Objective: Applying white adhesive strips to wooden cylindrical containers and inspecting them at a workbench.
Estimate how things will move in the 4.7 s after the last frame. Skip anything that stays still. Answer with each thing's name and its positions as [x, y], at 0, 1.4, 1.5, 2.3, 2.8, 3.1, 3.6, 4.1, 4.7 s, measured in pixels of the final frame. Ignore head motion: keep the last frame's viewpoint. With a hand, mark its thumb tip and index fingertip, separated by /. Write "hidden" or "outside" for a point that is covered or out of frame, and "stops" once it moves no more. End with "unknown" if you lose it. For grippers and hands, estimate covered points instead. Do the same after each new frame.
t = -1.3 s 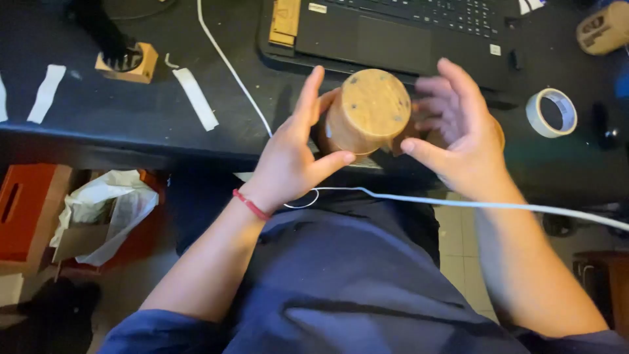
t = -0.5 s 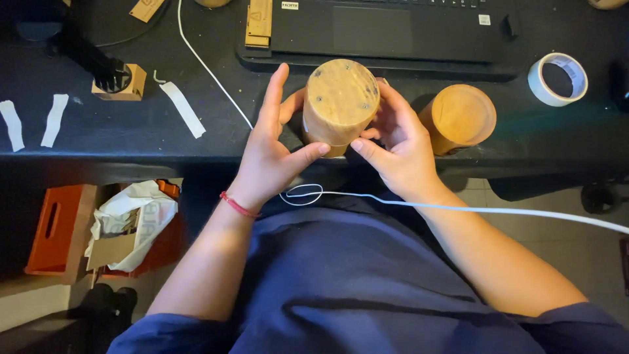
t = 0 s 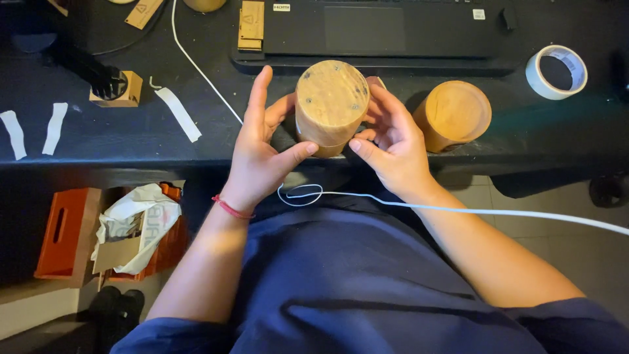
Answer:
light engraved wooden cup with spotted base: [331, 101] [323, 102] [323, 103] [291, 59] [252, 89] [250, 91] [243, 87] [250, 84] [255, 78]
darker engraved wooden cup with dark base: [453, 115] [453, 115] [453, 115] [450, 113] [421, 94] [387, 97] [330, 117] [319, 111] [324, 99]
left hand: [316, 148]/[265, 71] [317, 147]/[272, 77] [316, 148]/[273, 76] [283, 92]/[216, 1] [277, 116]/[233, 47] [278, 115]/[227, 46] [291, 143]/[278, 107] [298, 143]/[285, 119] [302, 139]/[288, 104]
right hand: [352, 144]/[371, 85] [340, 150]/[362, 96] [341, 150]/[362, 97] [424, 146]/[480, 92] [416, 156]/[451, 34] [396, 156]/[374, 54] [359, 155]/[308, 87] [348, 149]/[291, 76] [318, 152]/[329, 34]

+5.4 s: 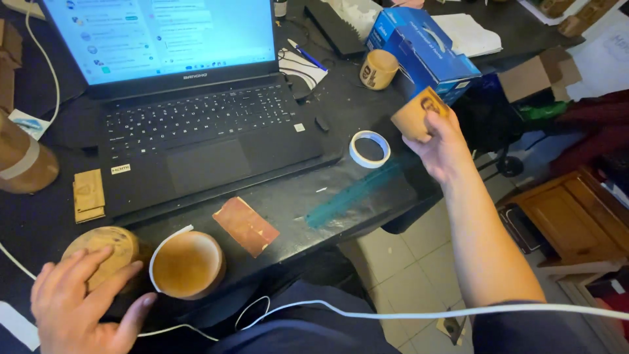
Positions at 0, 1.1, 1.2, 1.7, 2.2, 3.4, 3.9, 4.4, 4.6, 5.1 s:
light engraved wooden cup with spotted base: [103, 259] [27, 273] [16, 279] [176, 257] [197, 243] [190, 240] [192, 238] [192, 237] [193, 237] [188, 239]
darker engraved wooden cup with dark base: [421, 115] [366, 117] [358, 124] [354, 136] stops
left hand: [153, 295]/[133, 264] [85, 280]/outside [95, 293]/outside [204, 327]/[83, 187] [188, 306]/[113, 236] [185, 293]/[126, 236] [187, 290]/[129, 237] [188, 292]/[126, 238] [186, 293]/[129, 238] [186, 291]/[118, 242]
right hand: [425, 115]/[433, 101] [365, 116]/[363, 89] [352, 123]/[347, 91] [219, 288]/[179, 187] [209, 281]/[195, 202] [227, 263]/[218, 218] [223, 265]/[218, 228] [224, 264]/[221, 228] [228, 263]/[219, 228] [228, 266]/[212, 231]

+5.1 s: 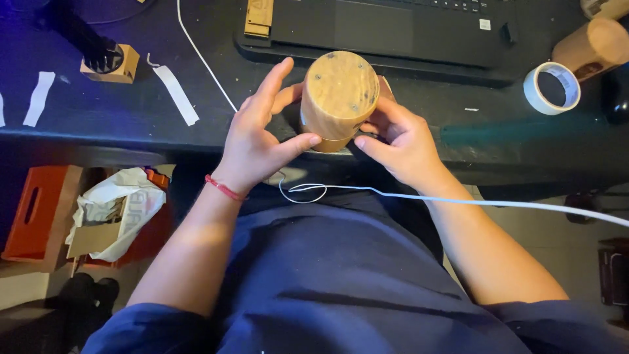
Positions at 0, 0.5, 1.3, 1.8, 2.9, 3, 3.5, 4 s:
light engraved wooden cup with spotted base: [339, 93] [340, 94] [342, 94] [334, 93] [319, 96] [319, 95] [322, 92] [326, 95]
plain orange wooden cup with tape on rim: [330, 143] [330, 143] [328, 141] [347, 134] [340, 133] [340, 132] [346, 121] [346, 125]
left hand: [320, 141]/[287, 62] [321, 141]/[288, 68] [313, 146]/[286, 95] [348, 143]/[288, 40] [334, 147]/[280, 39] [334, 148]/[280, 39] [338, 155]/[284, 31] [345, 147]/[299, 42]
right hand: [356, 141]/[358, 98] [357, 140]/[357, 100] [344, 143]/[359, 95] [363, 139]/[355, 104] [361, 145]/[357, 117] [362, 144]/[357, 117] [347, 138]/[349, 55] [339, 143]/[355, 64]

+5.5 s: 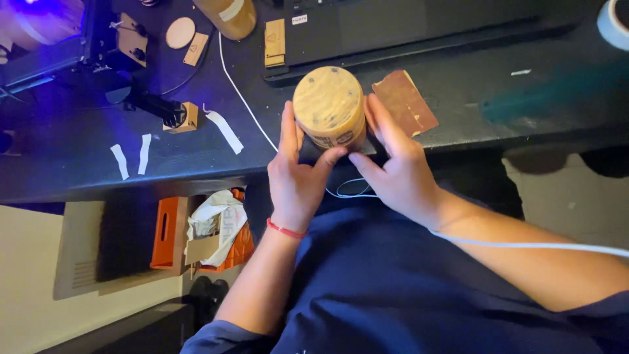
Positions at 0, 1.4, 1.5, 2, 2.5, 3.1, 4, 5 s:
light engraved wooden cup with spotted base: [329, 106] [307, 129] [305, 109] [341, 176] [328, 154] [344, 175] [350, 172] [356, 182]
plain orange wooden cup with tape on rim: [346, 144] [357, 130] [359, 143] [326, 100] [286, 89] [328, 90] [324, 114] [339, 111]
left hand: [346, 148]/[284, 99] [348, 157]/[313, 97] [325, 149]/[326, 106] [281, 138]/[299, 100] [296, 155]/[289, 87] [331, 166]/[302, 65] [337, 176]/[276, 89] [352, 183]/[281, 92]
right hand: [351, 156]/[373, 96] [412, 100]/[370, 99] [422, 102]/[367, 105] [369, 162]/[325, 91] [305, 174]/[331, 66] [364, 147]/[354, 74] [342, 177]/[338, 82] [389, 156]/[367, 73]

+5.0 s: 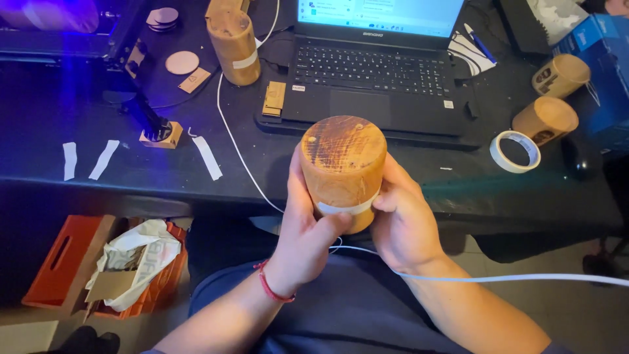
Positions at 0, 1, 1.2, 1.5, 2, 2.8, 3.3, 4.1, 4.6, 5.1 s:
light engraved wooden cup with spotted base: [346, 217] [357, 223] [350, 216] [349, 216] [350, 213] [319, 205] [342, 176] [352, 151] [342, 137] [340, 135]
plain orange wooden cup with tape on rim: [343, 160] [358, 161] [343, 154] [342, 154] [346, 152] [361, 162] [389, 216] [354, 207] [342, 191] [339, 189]
left hand: [346, 216]/[302, 136] [330, 201]/[317, 135] [319, 189]/[313, 138] [326, 191]/[312, 140] [320, 182]/[317, 141] [350, 212]/[318, 143] [341, 222]/[355, 198] [310, 171]/[318, 149] [303, 157]/[312, 140] [296, 150]/[309, 137]
right hand: [374, 202]/[364, 140] [390, 175]/[378, 155] [380, 168]/[365, 148] [381, 170]/[366, 148] [384, 166]/[366, 147] [422, 173]/[363, 154] [422, 181]/[366, 163] [396, 188]/[389, 151] [386, 174]/[379, 140] [382, 172]/[376, 139]

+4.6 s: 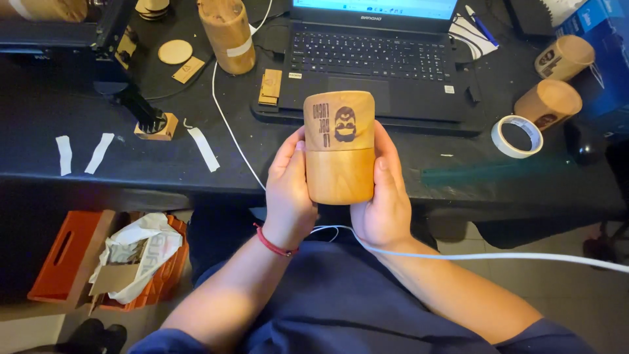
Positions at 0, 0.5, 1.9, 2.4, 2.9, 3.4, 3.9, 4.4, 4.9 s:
light engraved wooden cup with spotted base: [339, 121] [337, 119] [300, 120] [307, 111] [317, 122] stops
plain orange wooden cup with tape on rim: [340, 177] [337, 176] [328, 172] [322, 167] [313, 156] stops
white adhesive tape strip: [204, 148] [204, 148] [204, 148] [204, 148] [204, 148] [204, 148] [228, 149] [341, 209] [348, 182]
left hand: [300, 143]/[309, 126] [293, 136]/[306, 122] [314, 176]/[281, 130] [310, 162]/[283, 119] [323, 161]/[288, 120] [247, 147]/[232, 109] [200, 153]/[203, 149] [330, 215]/[334, 211] [330, 200]/[331, 197]
right hand: [385, 158]/[378, 123] [381, 156]/[375, 123] [372, 141]/[354, 138] [347, 138]/[345, 118] [337, 143]/[342, 124] [355, 148]/[365, 122] [371, 174]/[368, 164] [347, 207]/[346, 207] [364, 170]/[364, 166]

